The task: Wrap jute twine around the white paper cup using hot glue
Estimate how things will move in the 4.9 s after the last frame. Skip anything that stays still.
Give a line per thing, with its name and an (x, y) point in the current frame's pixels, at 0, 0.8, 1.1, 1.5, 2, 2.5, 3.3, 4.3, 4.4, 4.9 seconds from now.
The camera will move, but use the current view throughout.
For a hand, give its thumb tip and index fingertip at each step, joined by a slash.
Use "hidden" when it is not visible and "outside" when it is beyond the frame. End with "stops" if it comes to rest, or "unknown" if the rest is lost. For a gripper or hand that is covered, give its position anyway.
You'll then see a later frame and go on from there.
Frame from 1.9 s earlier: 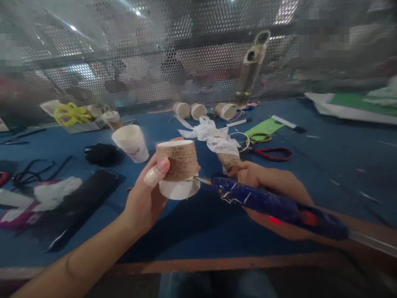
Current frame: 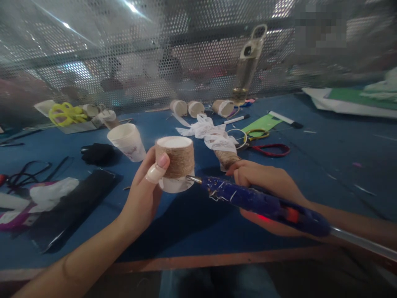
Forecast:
twine-wrapped white paper cup: (176, 163) (174, 162) (174, 163) (174, 162) (180, 166) (185, 171) (180, 165) (177, 163) stops
blue hot glue gun: (259, 202) (258, 198) (258, 198) (260, 193) (266, 184) (263, 182) (263, 178) stops
jute twine strand: hidden hidden hidden hidden (213, 188) (213, 184) (210, 185) (208, 178) stops
left hand: (163, 150)/(174, 151) (160, 149)/(168, 152) (159, 148)/(169, 146) (159, 148)/(169, 145) (165, 150)/(177, 150) (175, 157)/(184, 156) (167, 147)/(180, 148) (164, 146)/(177, 148) stops
right hand: (234, 201)/(251, 200) (235, 195)/(248, 197) (237, 195)/(252, 195) (236, 192)/(248, 195) (230, 182)/(239, 183) (226, 186)/(235, 182) (222, 186)/(233, 176) (218, 188)/(230, 176) (220, 184)/(230, 177) (220, 188)/(231, 178)

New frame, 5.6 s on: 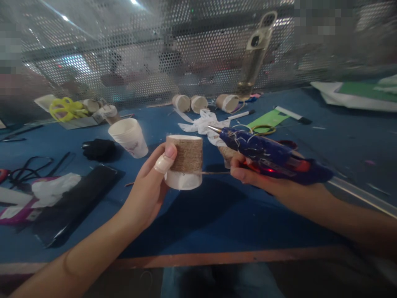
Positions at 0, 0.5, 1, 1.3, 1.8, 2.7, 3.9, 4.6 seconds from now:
twine-wrapped white paper cup: (184, 161) (188, 165) (189, 165) (190, 166) (192, 169) (190, 167) (201, 176) (204, 184)
blue hot glue gun: (268, 155) (263, 152) (262, 154) (260, 155) (258, 165) (259, 159) (260, 159) (253, 165)
jute twine strand: (216, 172) (217, 174) (217, 174) (218, 175) (218, 179) (218, 175) (224, 176) hidden
left hand: (172, 141)/(185, 146) (174, 145)/(190, 149) (174, 145)/(190, 151) (178, 147)/(191, 153) (177, 149)/(193, 155) (177, 147)/(192, 151) (185, 152)/(203, 155) (204, 169)/(214, 165)
right hand: (227, 168)/(237, 168) (225, 171)/(234, 167) (226, 170)/(232, 164) (224, 174)/(229, 164) (224, 175)/(231, 169) (227, 176)/(232, 166) (227, 178)/(235, 164) (228, 178)/(237, 171)

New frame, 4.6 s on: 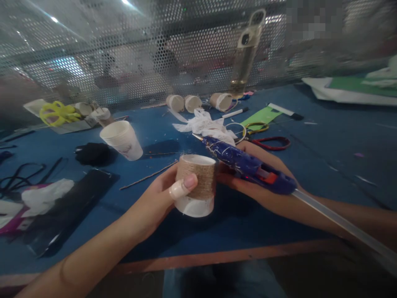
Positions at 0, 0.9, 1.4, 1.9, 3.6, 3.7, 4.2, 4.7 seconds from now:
twine-wrapped white paper cup: (196, 185) (182, 169) (169, 160) (167, 159) (171, 161) stops
blue hot glue gun: (244, 164) (260, 172) (280, 187) (275, 185) (266, 191) (265, 190) (267, 196) (268, 195)
jute twine strand: hidden (212, 179) (206, 174) (202, 174) hidden hidden hidden hidden
left hand: (194, 170)/(207, 165) (180, 157)/(188, 152) (159, 148)/(172, 143) (153, 145)/(171, 141) (162, 146)/(172, 140) (161, 146)/(170, 138) (165, 150)/(176, 146) (169, 150)/(178, 145)
right hand: (221, 178)/(229, 170) (222, 179)/(232, 174) (230, 190)/(245, 191) (234, 189)/(241, 193) (230, 194)/(244, 195) (233, 192)/(249, 192) (233, 195)/(245, 194) (235, 197)/(245, 196)

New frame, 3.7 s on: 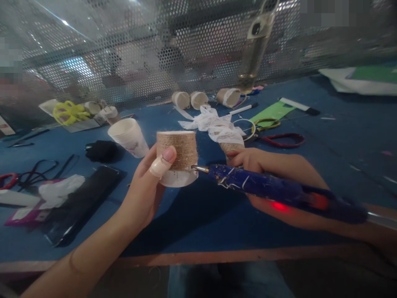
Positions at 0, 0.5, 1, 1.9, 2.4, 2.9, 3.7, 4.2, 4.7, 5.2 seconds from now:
blue hot glue gun: (278, 190) (279, 195) (280, 195) (279, 194) (279, 195) (278, 195) (280, 194) (281, 192) (283, 194) (285, 197)
left hand: (168, 142)/(177, 134) (172, 147)/(183, 143) (176, 146)/(185, 142) (175, 145)/(186, 143) (175, 147)/(187, 142) (178, 146)/(189, 143) (173, 146)/(186, 143) (174, 146)/(185, 141) (180, 149)/(187, 141) (172, 145)/(181, 141)
right hand: (241, 191)/(260, 191) (241, 194)/(255, 193) (243, 196)/(255, 195) (244, 197)/(250, 201) unknown

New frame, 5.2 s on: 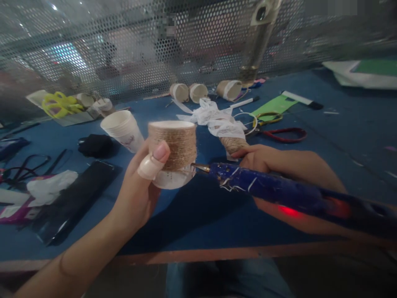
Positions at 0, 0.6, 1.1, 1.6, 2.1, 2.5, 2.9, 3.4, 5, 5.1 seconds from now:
twine-wrapped white paper cup: (172, 154) (173, 155) (170, 153) (179, 156) (175, 153) (170, 153) (172, 154) (172, 156) (178, 164) (178, 163)
blue hot glue gun: (290, 193) (287, 197) (287, 190) (290, 204) (289, 197) (286, 187) (292, 165) (298, 174) hidden (305, 148)
jute twine strand: hidden hidden hidden hidden hidden hidden (215, 182) (214, 178) hidden (219, 165)
left hand: (169, 136)/(179, 133) (174, 139)/(181, 132) (156, 129)/(174, 125) (161, 137)/(170, 134) (160, 127)/(180, 129) (154, 124)/(177, 128) (155, 127)/(180, 133) (174, 135)/(177, 138) (180, 138)/(189, 146) (181, 138)/(189, 145)
right hand: (246, 192)/(263, 192) (250, 189)/(262, 194) (244, 186)/(255, 189) (249, 184)/(270, 198) (250, 185)/(266, 197) (243, 185)/(250, 189) (235, 178)/(248, 176) (233, 181)/(243, 173) unknown

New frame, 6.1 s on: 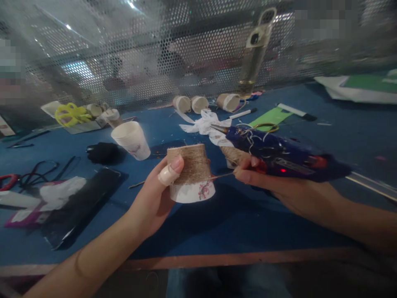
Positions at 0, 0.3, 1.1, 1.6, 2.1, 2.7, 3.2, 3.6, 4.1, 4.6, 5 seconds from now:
twine-wrapped white paper cup: (190, 173) (192, 176) (197, 179) (200, 182) (203, 185) (195, 176) (198, 179) (197, 175) (197, 176) (196, 176) (191, 168)
blue hot glue gun: (282, 153) (280, 153) (275, 154) (270, 156) (269, 158) (264, 154) (265, 156) (262, 157) (259, 160) (257, 159) (262, 154)
jute twine strand: (223, 175) (224, 176) (226, 179) (227, 180) (229, 184) (222, 174) (223, 179) (223, 175) (222, 179) (222, 176) (220, 170)
left hand: (179, 149)/(194, 151) (189, 156)/(202, 156) (194, 163)/(200, 161) (195, 165)/(205, 161) (191, 175)/(203, 159) (187, 154)/(198, 149) (192, 155)/(204, 158) (193, 155)/(206, 158) (196, 159)/(205, 156) (192, 159)/(203, 153) (186, 152)/(198, 150)
right hand: (230, 174)/(241, 175) (230, 175)/(238, 175) (229, 175)/(242, 169) (228, 176)/(238, 166) (229, 177)/(238, 171) (226, 174)/(240, 166) (226, 175)/(238, 165) (224, 174)/(235, 169) (226, 178)/(234, 172) (225, 176)/(237, 170) (227, 169)/(239, 174)

